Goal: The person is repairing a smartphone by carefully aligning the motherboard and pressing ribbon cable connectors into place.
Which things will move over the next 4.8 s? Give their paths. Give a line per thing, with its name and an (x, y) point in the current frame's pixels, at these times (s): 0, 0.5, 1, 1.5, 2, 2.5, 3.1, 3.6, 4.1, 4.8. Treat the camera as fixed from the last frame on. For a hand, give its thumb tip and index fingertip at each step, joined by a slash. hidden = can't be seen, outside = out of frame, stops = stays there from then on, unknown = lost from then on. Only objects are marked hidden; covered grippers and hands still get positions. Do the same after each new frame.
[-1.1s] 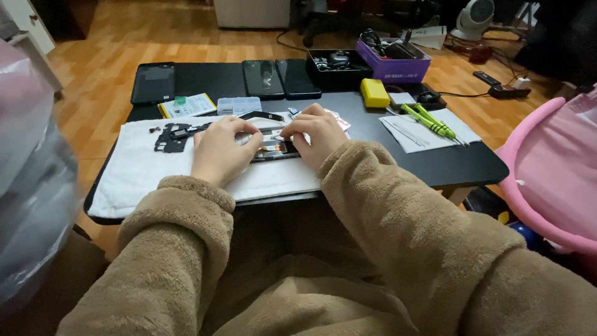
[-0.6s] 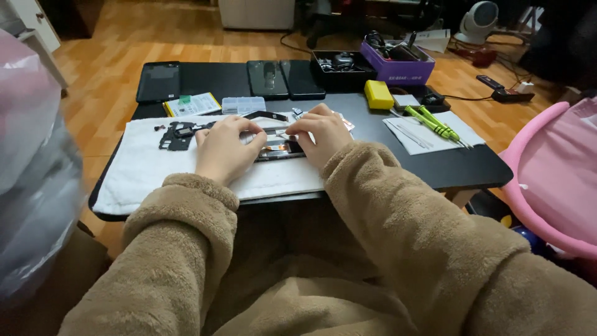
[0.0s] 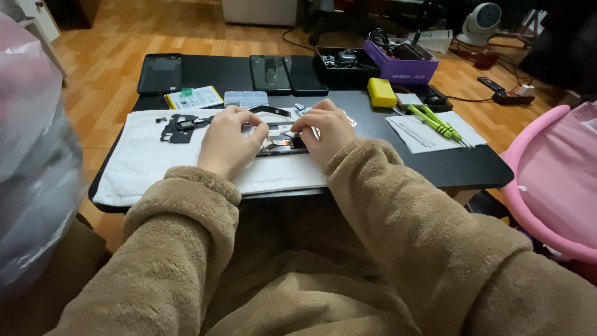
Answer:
thin white stick tool: (287, 133) (288, 130) (302, 129) (302, 128) (303, 127) (313, 126) (363, 82) (348, 92) (318, 112) (315, 130)
left hand: (264, 127)/(263, 129) (267, 120)/(263, 128) (268, 130)/(265, 137) (264, 135)/(261, 145) (263, 136)/(262, 142) (261, 137)/(259, 141) (258, 128)/(255, 140) (235, 94)/(271, 128) (254, 104)/(279, 143) (273, 116)/(288, 148)
right hand: (306, 127)/(294, 133) (308, 128)/(296, 131) (316, 119)/(307, 121) (317, 118)/(309, 120) (316, 118)/(310, 119) (324, 110)/(315, 107) (354, 111)/(351, 89) (334, 114)/(340, 105) (323, 113)/(312, 113) (320, 113)/(310, 122)

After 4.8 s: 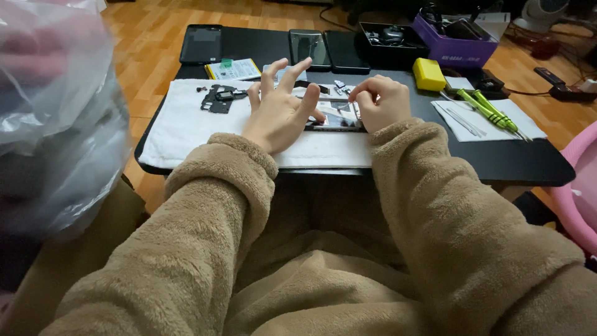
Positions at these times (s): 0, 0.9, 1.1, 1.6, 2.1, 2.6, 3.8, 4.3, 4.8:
left hand: (319, 87)/(328, 126) (318, 84)/(329, 121) (319, 84)/(330, 120) (286, 65)/(310, 101) (284, 65)/(302, 93) (277, 62)/(302, 92) (282, 64)/(301, 94) (280, 61)/(299, 92) (283, 67)/(300, 96)
right hand: (363, 92)/(350, 101) (362, 96)/(352, 102) (364, 95)/(353, 99) (397, 89)/(391, 80) (379, 94)/(387, 101) (376, 94)/(385, 100) (366, 84)/(399, 92) (376, 81)/(380, 54) outside

